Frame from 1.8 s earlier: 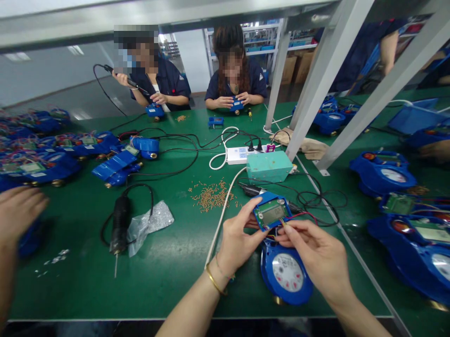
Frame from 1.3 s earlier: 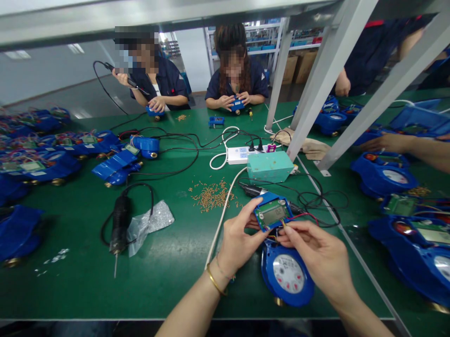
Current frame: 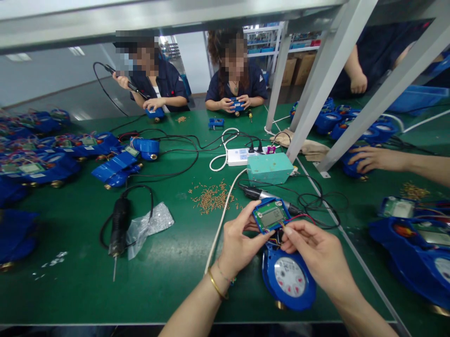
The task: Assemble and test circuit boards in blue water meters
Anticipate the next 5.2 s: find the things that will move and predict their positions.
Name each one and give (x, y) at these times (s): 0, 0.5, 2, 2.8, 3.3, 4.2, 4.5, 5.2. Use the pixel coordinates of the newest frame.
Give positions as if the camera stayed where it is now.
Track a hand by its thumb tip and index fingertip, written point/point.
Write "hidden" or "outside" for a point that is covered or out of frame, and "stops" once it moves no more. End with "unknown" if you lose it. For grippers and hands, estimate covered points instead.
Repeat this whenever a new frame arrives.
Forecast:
LCD circuit board in blue frame: (271, 216) (271, 216) (283, 229) (276, 231) (284, 233) (280, 229) (283, 231) (285, 230)
blue water meter with white dial: (288, 272) (288, 272) (288, 272) (286, 266) (287, 264) (288, 259) (289, 262) (300, 251)
left hand: (275, 234)/(263, 202) (275, 234)/(261, 202) (287, 253)/(279, 211) (288, 251)/(281, 215) (293, 255)/(288, 218) (294, 249)/(285, 215) (297, 251)/(287, 216) (277, 238)/(286, 213)
right hand: (282, 228)/(283, 233) (282, 226)/(283, 235) (292, 240)/(292, 213) (304, 249)/(298, 233) (304, 231)/(315, 247) (303, 237)/(295, 245) (291, 239)/(289, 243) (311, 248)/(300, 228)

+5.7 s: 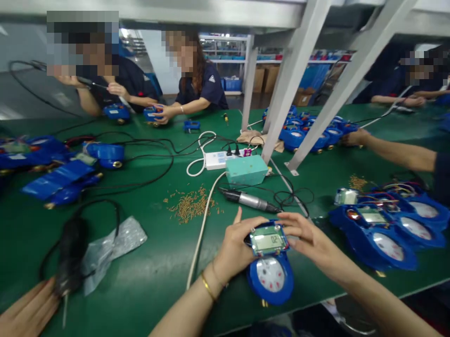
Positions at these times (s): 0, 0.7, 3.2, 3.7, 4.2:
LCD circuit board in blue frame: (268, 241) (268, 242) (264, 236) (277, 239) (282, 235)
blue water meter with white dial: (271, 269) (269, 273) hidden (265, 280) (267, 279)
left hand: (271, 246)/(270, 224) (274, 251)/(269, 227) (272, 254)/(270, 230) (250, 279)/(243, 235) (259, 251)/(260, 251)
right hand: (286, 237)/(278, 217) (282, 252)/(279, 221) unknown

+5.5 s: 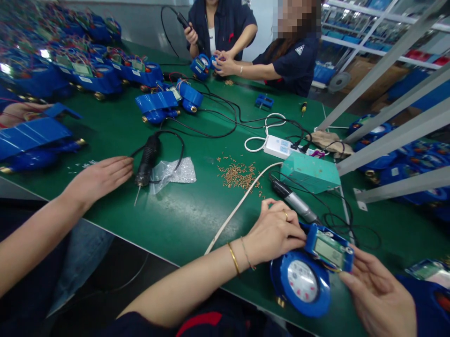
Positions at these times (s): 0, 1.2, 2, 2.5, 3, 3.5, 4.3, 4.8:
blue water meter with white dial: (301, 275) (305, 277) (307, 278) (309, 278) stops
left hand: (308, 244)/(302, 246) (303, 240)/(306, 236) (338, 277)/(331, 234) (339, 279)/(331, 236) (339, 277)/(331, 238) (305, 250)/(312, 245) (307, 267)/(314, 250) (313, 276)/(313, 245)
right hand: (338, 268)/(347, 248) (339, 270)/(341, 247) (338, 266)/(338, 246) (341, 265)/(340, 246) (339, 272)/(341, 247) stops

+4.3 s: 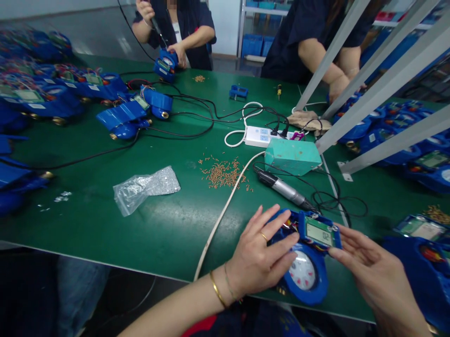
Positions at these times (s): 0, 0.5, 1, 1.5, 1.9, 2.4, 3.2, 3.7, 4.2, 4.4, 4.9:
LCD circuit board in blue frame: (320, 232) (320, 233) (320, 234) (313, 230) (312, 232) (313, 232) (308, 231) (308, 231) (306, 230) (306, 229) (310, 230)
left hand: (294, 256)/(299, 237) (301, 263)/(299, 232) (329, 285)/(305, 245) (294, 246)/(296, 243) (310, 255)/(301, 215) (322, 261)/(318, 218) (320, 260)/(315, 219) (318, 257)/(316, 222) (312, 250)/(315, 219) (309, 247)/(316, 219) (312, 245)/(320, 220)
right hand: (327, 246)/(331, 227) (328, 246)/(332, 226) (327, 246)/(330, 228) (321, 246)/(323, 225) (321, 246)/(323, 225) (321, 246)/(323, 225) (317, 243)/(318, 226) (317, 245)/(315, 227) (329, 250)/(326, 235) (332, 251)/(326, 247) (328, 259)/(330, 236)

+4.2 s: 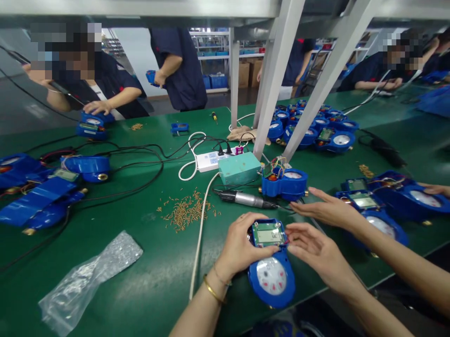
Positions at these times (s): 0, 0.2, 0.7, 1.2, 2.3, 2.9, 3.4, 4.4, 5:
right hand: (288, 244)/(285, 229) (290, 243)/(288, 240) (291, 252)/(284, 231) (299, 234)/(284, 226) (287, 243)/(283, 245) (285, 245)/(280, 245) (284, 246)/(281, 246) (281, 246)/(279, 247) (283, 247)/(277, 255)

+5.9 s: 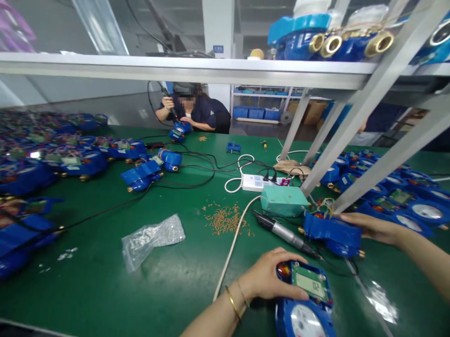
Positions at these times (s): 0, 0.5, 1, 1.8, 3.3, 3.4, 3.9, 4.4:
blue water meter with white dial: (306, 314) hidden hidden hidden (307, 318) (307, 315) (307, 313) (314, 320)
blue water meter with loose colored wires: (333, 233) (295, 212) (257, 191) (145, 204) (153, 199) stops
left hand: (317, 309)/(310, 266) (311, 298)/(308, 267) (20, 193)/(94, 189) (10, 208)/(23, 241) (313, 303)/(304, 256) (311, 301)/(297, 251) (315, 300)/(296, 257) (321, 301)/(299, 259)

